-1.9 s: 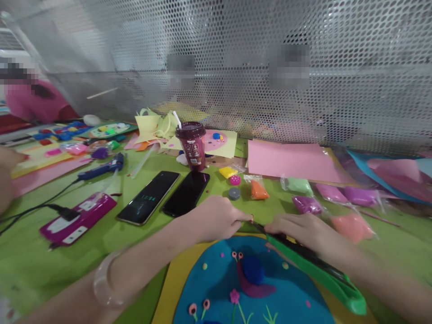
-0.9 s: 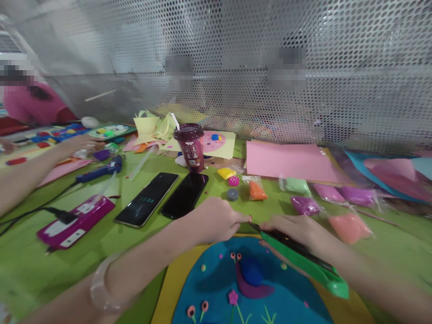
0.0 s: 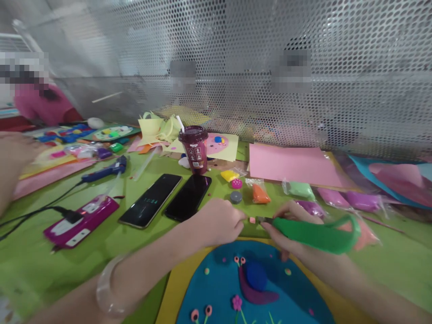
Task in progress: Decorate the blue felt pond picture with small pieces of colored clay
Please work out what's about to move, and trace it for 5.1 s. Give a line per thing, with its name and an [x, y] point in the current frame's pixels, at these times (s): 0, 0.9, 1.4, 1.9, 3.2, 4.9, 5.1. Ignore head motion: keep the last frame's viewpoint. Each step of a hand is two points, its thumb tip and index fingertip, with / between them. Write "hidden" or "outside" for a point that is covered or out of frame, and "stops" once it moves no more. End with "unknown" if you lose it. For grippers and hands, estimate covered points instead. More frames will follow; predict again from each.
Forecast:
green utility knife: [312, 235] [300, 252] [299, 252] [297, 251] [293, 255] [288, 256] [285, 256]
left hand: [237, 218]/[244, 218] [243, 228]/[240, 229] [240, 226]/[242, 225] [241, 228]/[242, 227] [239, 230]/[240, 230] [240, 235]/[243, 236] [240, 232]/[242, 234]
right hand: [264, 221]/[278, 223] [258, 223]/[267, 234] unknown

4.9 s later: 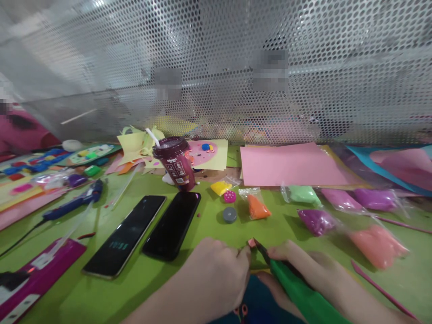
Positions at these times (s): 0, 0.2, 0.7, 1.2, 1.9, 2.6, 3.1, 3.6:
green utility knife: [302, 295] [300, 296] [310, 294] [322, 289] [335, 260] [333, 271] [333, 274] [324, 276]
left hand: [239, 265]/[243, 264] [238, 261]/[242, 262] [239, 261]/[240, 258] [236, 258]/[239, 255] [235, 255]/[238, 252] [234, 257]/[241, 247] [235, 258]/[241, 253] [236, 259]/[244, 246]
right hand: [269, 275]/[266, 264] [270, 274]/[266, 265] [270, 262]/[270, 260] [270, 255]/[275, 259] [275, 242]/[266, 238] [276, 252]/[262, 248] [275, 248]/[263, 246] [280, 251]/[260, 249]

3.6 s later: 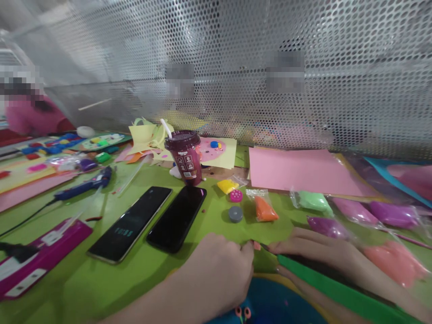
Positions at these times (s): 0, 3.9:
left hand: [240, 261]/[248, 249] [243, 258]/[248, 258]

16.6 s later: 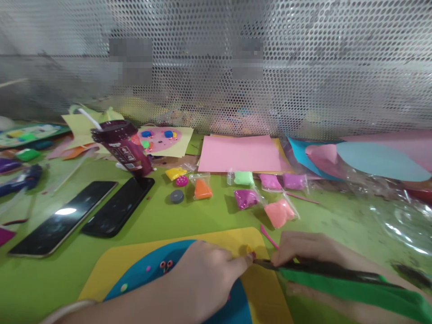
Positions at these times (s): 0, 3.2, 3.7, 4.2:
green utility knife: [344, 283] hidden [298, 314] [338, 313]
left hand: [226, 273]/[249, 257] [229, 268]/[250, 253] [228, 265]/[250, 251] [224, 271]/[249, 245]

